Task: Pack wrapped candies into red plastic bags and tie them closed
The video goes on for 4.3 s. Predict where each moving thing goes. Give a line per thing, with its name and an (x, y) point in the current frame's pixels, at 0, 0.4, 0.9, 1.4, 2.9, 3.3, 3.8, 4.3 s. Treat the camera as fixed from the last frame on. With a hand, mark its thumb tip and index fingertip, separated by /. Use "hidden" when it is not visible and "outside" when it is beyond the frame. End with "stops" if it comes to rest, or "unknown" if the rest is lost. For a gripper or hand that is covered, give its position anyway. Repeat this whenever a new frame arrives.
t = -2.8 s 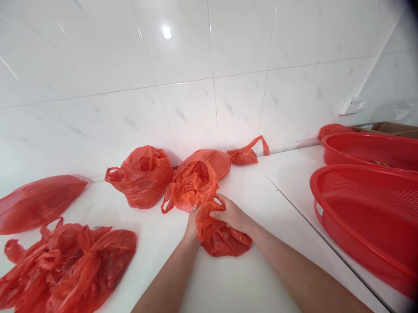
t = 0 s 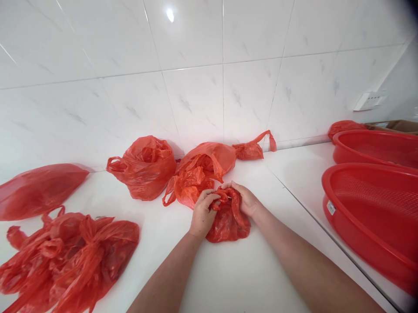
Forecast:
red plastic bag of candies: (227, 219) (229, 219) (236, 211) (244, 217) (70, 253) stops
thin red plastic bag: (189, 187) (189, 187) (189, 187) (189, 187) (189, 187) (192, 198) (225, 200) (231, 205)
left hand: (216, 203)/(222, 199) (216, 201)/(221, 197) (239, 227)/(239, 233) (248, 227)/(240, 202) (62, 257)/(62, 226) (176, 216)/(176, 191) (199, 205)/(194, 212) (203, 206)/(204, 210)
right hand: (231, 184)/(225, 188) (231, 189)/(229, 180) (241, 186)/(237, 181) (240, 183)/(235, 184) (203, 206)/(195, 196) (205, 215)/(203, 218) (247, 186)/(247, 192) (263, 180)/(266, 173)

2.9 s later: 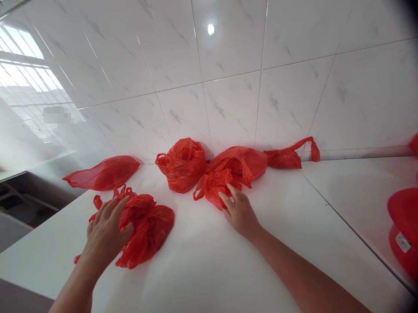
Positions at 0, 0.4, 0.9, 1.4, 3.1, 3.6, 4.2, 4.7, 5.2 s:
thin red plastic bag: (217, 189) (220, 196) (251, 204) (259, 209) hidden (256, 234) (264, 237) (261, 234) (257, 227)
left hand: (129, 219)/(130, 197) (205, 209)/(207, 187) (227, 204)/(222, 209) (231, 205)/(231, 209) (271, 255)/(287, 260) (248, 219)/(238, 226) (261, 246)/(265, 243) (252, 254)/(257, 219) (239, 238)/(245, 208)
right hand: (231, 206)/(224, 195) (232, 215)/(229, 217) (280, 195)/(279, 200) (301, 191)/(305, 184) unknown

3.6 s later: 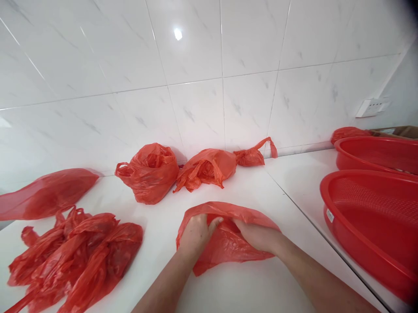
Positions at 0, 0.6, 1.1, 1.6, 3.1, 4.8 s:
thin red plastic bag: (227, 235) (234, 236) (232, 233) (228, 227) (215, 205) (219, 209)
left hand: (219, 221)/(209, 230) (231, 246)/(234, 241) (225, 256)/(228, 219) (213, 242)/(216, 211) (212, 223)/(218, 216) (186, 208)/(175, 198)
right hand: (236, 220)/(237, 225) (248, 218)/(248, 230) (237, 209)/(230, 199) (233, 225)/(232, 200) (244, 198)/(238, 189) unknown

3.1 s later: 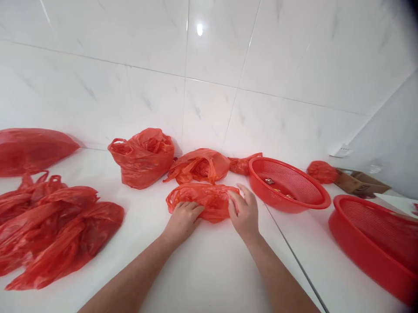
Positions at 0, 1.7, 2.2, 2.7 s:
handful of wrapped candies: (276, 188) hidden hidden (269, 197)
left hand: (198, 218)/(205, 212) (176, 198)/(167, 187) (178, 200)/(168, 191) (174, 202)/(169, 194)

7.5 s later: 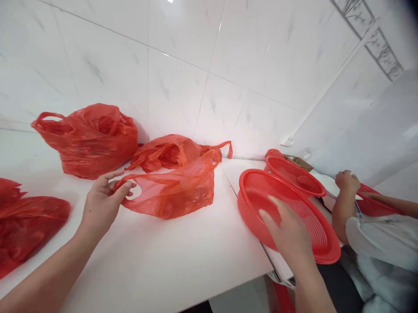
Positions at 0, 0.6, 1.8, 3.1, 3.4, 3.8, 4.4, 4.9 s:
thin red plastic bag: (175, 191) (176, 191) (176, 192) (177, 192) (181, 184) (167, 179) (164, 182) (169, 183)
red plastic colander basket: (286, 215) (293, 221) (285, 215) stops
left hand: (132, 183)/(123, 173) (131, 191)/(124, 183) (130, 194)/(131, 186) (125, 185)/(127, 176) (133, 147)/(130, 136) (115, 134)/(105, 111) (145, 204)/(138, 172) (144, 173)/(143, 169)
right hand: (261, 212)/(265, 199) (268, 245)/(262, 237) (258, 188)/(267, 193) (220, 204)/(223, 190) (208, 153)/(210, 154) (221, 142)/(218, 142) (185, 175)/(206, 161) (201, 177)/(198, 170)

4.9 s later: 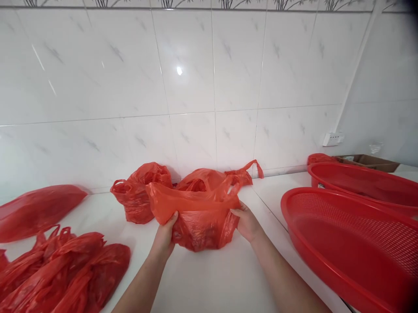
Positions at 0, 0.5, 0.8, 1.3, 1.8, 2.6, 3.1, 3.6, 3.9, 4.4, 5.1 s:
thin red plastic bag: (201, 219) (207, 234) (209, 237) (212, 227) (210, 234) (210, 236) (215, 244) (217, 248) (218, 247) (218, 249) (222, 251)
left hand: (179, 212)/(179, 208) (189, 224)/(192, 220) (190, 224)/(198, 221) (195, 212)/(197, 210) (194, 215)/(197, 214) (196, 217)/(195, 222) (199, 217)/(197, 226) (216, 224)/(215, 221) (212, 225)/(210, 210) (205, 219)/(206, 220) (212, 231)/(216, 229)
right hand: (230, 209)/(226, 201) (222, 221)/(218, 215) (223, 217)/(220, 217) (226, 210)/(222, 210) (219, 214)/(214, 214) (223, 206)/(222, 223) (216, 218)/(214, 207) unknown

